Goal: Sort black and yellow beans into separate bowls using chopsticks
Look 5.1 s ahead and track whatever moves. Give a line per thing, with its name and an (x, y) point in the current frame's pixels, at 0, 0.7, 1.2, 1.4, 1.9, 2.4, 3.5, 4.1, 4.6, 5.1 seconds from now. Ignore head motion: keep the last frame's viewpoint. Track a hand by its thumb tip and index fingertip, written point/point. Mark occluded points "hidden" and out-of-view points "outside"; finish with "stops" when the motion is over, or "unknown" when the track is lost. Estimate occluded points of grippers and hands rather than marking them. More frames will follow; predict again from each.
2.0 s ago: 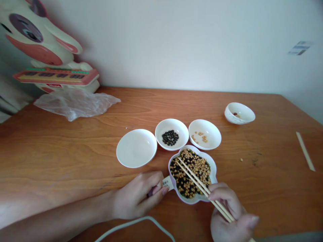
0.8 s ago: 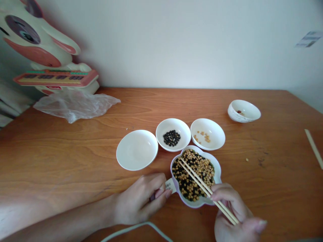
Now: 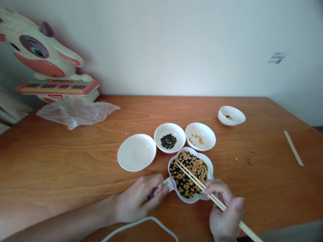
pair of wooden chopsticks: (217, 201) (219, 202) (217, 203) (219, 203) (219, 203) stops
right hand: (246, 205)/(207, 196) (248, 207)/(208, 196) (254, 216)/(206, 197) (253, 215)/(206, 197) (253, 212)/(207, 197) (250, 208)/(207, 196) (259, 216)/(209, 199) (258, 212)/(210, 199) (254, 212)/(208, 200) (252, 214)/(207, 199)

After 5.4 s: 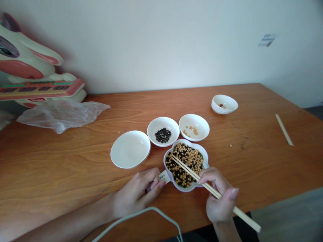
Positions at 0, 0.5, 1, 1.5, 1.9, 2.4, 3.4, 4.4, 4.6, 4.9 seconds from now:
pair of wooden chopsticks: (213, 191) (213, 191) (214, 191) (216, 194) (215, 193) (214, 192) (212, 193) (235, 186) (236, 184) (223, 187)
right hand: (241, 195)/(201, 187) (238, 195)/(200, 187) (239, 194)/(202, 187) (241, 194)/(203, 189) (239, 194)/(202, 188) (239, 195)/(202, 188) (235, 195)/(199, 187) (290, 214)/(230, 181) (281, 199)/(228, 175) (257, 193)/(211, 181)

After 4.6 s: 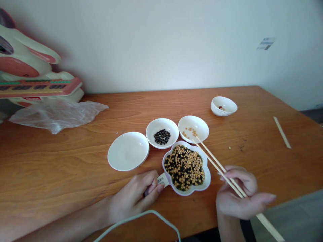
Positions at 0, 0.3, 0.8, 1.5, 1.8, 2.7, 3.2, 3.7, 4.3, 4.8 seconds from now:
pair of wooden chopsticks: (236, 188) (223, 191) (223, 186) (223, 184) (222, 184) (222, 184) (223, 185) (224, 186) (231, 189) (238, 184)
right hand: (281, 205)/(228, 179) (258, 197)/(211, 185) (258, 191)/(212, 181) (255, 187)/(212, 179) (253, 186)/(211, 179) (252, 184)/(211, 179) (253, 186)/(212, 180) (255, 186)/(212, 180) (270, 196)/(219, 182) (280, 193)/(226, 174)

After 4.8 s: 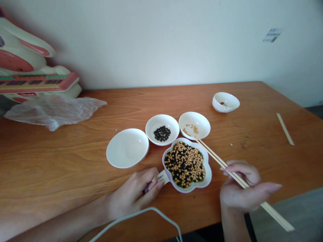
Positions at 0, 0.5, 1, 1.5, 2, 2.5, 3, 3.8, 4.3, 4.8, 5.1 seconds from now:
pair of wooden chopsticks: (241, 182) (238, 183) (228, 186) (229, 193) (227, 192) (227, 191) (230, 192) (245, 176) (238, 188) (235, 196) (235, 196)
right hand: (287, 192)/(229, 172) (280, 191)/(227, 172) (265, 193)/(215, 181) (270, 201)/(214, 188) (268, 203)/(213, 189) (266, 199)/(214, 189) (269, 199)/(215, 189) (294, 183)/(232, 168) (284, 198)/(225, 183) (284, 212)/(222, 191) (281, 209)/(222, 192)

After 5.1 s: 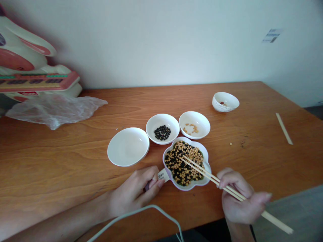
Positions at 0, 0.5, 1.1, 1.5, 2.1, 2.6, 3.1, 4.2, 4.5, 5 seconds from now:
pair of wooden chopsticks: (234, 193) (236, 194) (253, 180) (249, 177) (244, 182) (232, 183) (233, 184) (254, 187) (258, 178) (246, 175)
right hand: (279, 205)/(221, 189) (281, 205)/(222, 191) (309, 198)/(239, 172) (301, 188)/(236, 169) (292, 194)/(232, 175) (273, 185)/(222, 184) (269, 185)/(223, 185) (308, 204)/(244, 183) (314, 193)/(244, 172) (289, 181)/(234, 168)

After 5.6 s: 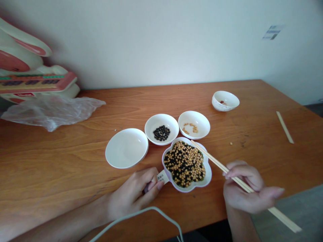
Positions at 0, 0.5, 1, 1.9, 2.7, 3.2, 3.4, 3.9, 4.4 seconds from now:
pair of wooden chopsticks: (243, 185) (234, 184) (233, 181) (246, 177) (223, 180) (219, 178) (218, 178) (220, 178) (217, 176)
right hand: (285, 193)/(228, 177) (273, 191)/(220, 180) (270, 185)/(219, 179) (289, 183)/(235, 169) (258, 184)/(211, 179) (245, 177)/(208, 177) (242, 175)/(207, 176) (247, 177)/(208, 177) (233, 171)/(206, 175)

